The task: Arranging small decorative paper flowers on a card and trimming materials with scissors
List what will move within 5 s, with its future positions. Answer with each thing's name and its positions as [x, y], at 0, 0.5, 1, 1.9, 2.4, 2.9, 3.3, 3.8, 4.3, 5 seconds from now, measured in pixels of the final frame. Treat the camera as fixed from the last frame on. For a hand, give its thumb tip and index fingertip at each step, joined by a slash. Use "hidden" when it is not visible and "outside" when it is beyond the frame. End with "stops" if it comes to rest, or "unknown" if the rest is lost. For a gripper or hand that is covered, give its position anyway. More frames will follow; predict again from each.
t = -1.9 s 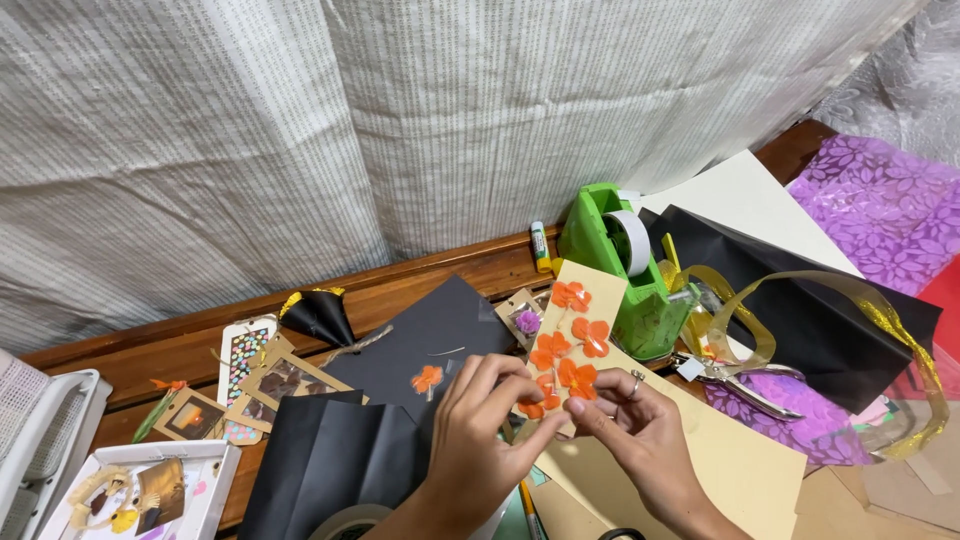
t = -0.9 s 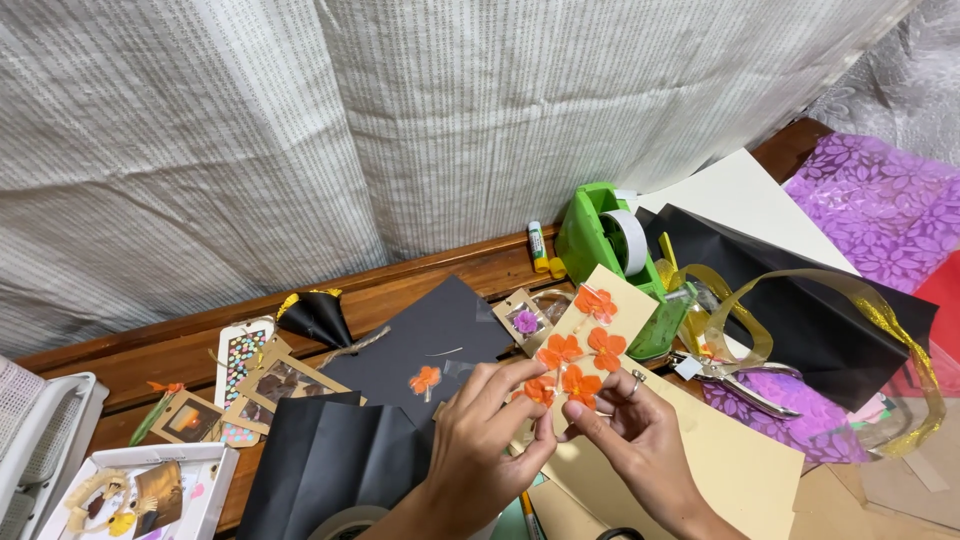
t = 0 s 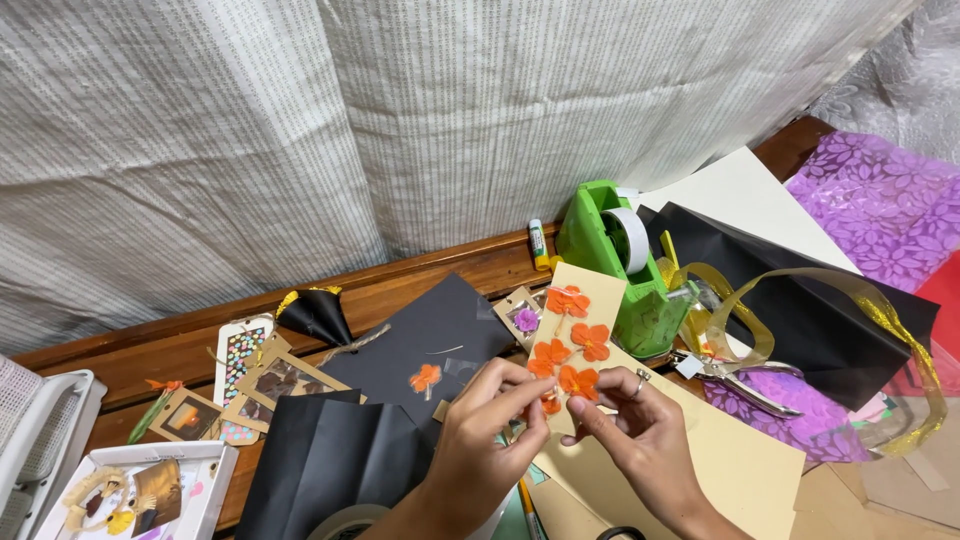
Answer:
cream card with orange flowers: [571, 349] [569, 352] [576, 349] [561, 350] [564, 358] [568, 367] [568, 364] [569, 365] stops
left hand: [534, 401]/[555, 381] [552, 404]/[547, 405] [552, 398]/[550, 405] [553, 406]/[545, 412] [554, 417]/[547, 427] [563, 422]/[545, 425] [554, 426]/[541, 424] [555, 430]/[545, 431] [560, 434]/[547, 437] [561, 442]/[552, 445]
right hand: [574, 405]/[583, 399] [574, 406]/[582, 395] [577, 402]/[585, 391] [569, 407]/[609, 356] [569, 419]/[572, 400] [568, 419]/[581, 405] [571, 418]/[576, 400] stops

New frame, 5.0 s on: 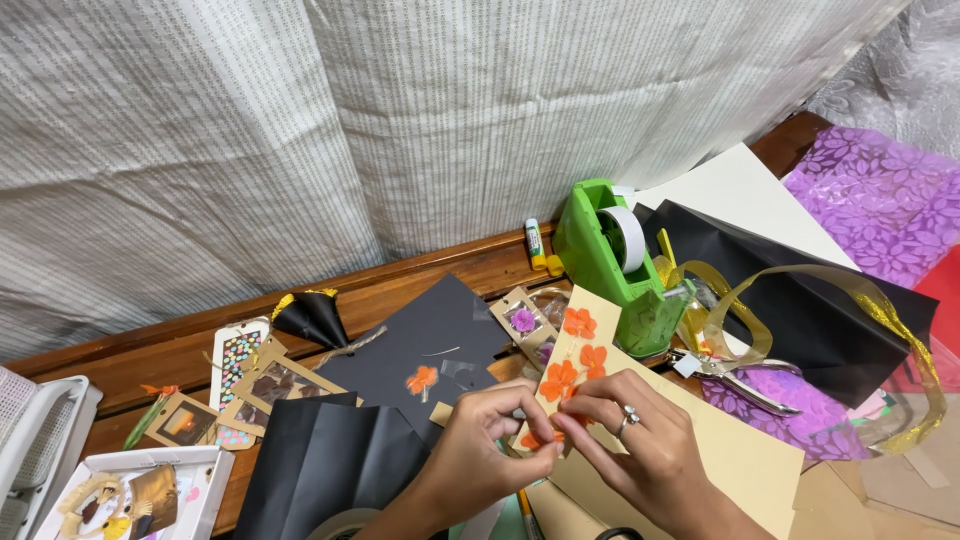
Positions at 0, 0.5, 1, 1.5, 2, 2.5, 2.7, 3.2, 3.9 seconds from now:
cream card with orange flowers: [570, 370] [569, 366] [574, 370] [572, 368] [567, 369] [567, 368] [566, 369] [532, 336] [511, 342]
left hand: [558, 443]/[548, 446] [552, 442]/[546, 437] [555, 447]/[548, 445] [554, 440]/[548, 438] [555, 422]/[538, 423] [541, 393]/[537, 364] [537, 391]/[543, 358] [529, 392]/[520, 358] [532, 387]/[529, 352]
right hand: [559, 421]/[569, 406] [570, 417]/[566, 397] [557, 428]/[570, 406] [561, 429]/[564, 406] [564, 424]/[565, 405] [562, 424]/[559, 404] [559, 425]/[556, 406] [592, 393]/[586, 357] [558, 416]/[553, 429]

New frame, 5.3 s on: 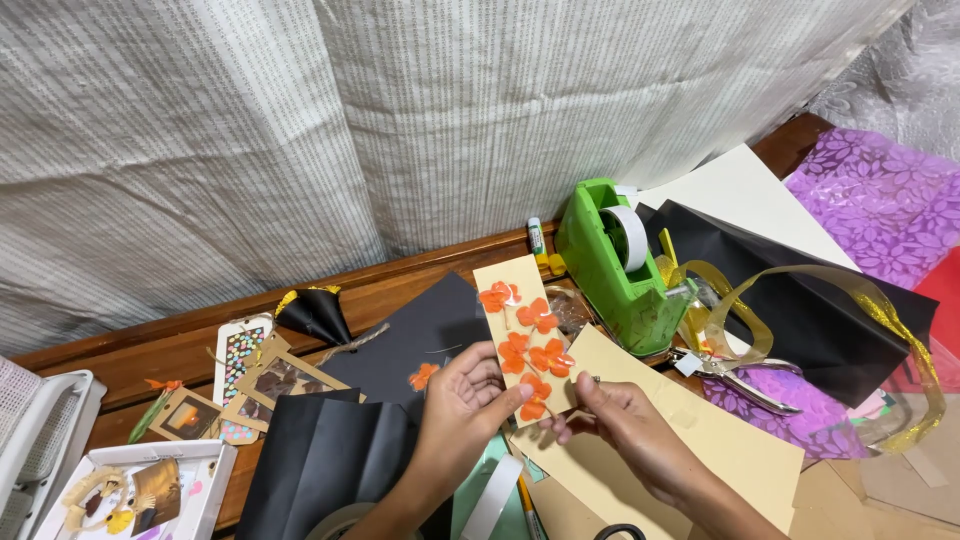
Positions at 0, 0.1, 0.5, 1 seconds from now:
left hand: [536, 389]/[526, 354] [537, 389]/[525, 353] [553, 406]/[530, 356] [550, 399]/[529, 350]
right hand: [571, 388]/[552, 423] [559, 408]/[545, 418] [556, 411]/[564, 431] [571, 388]/[560, 400]

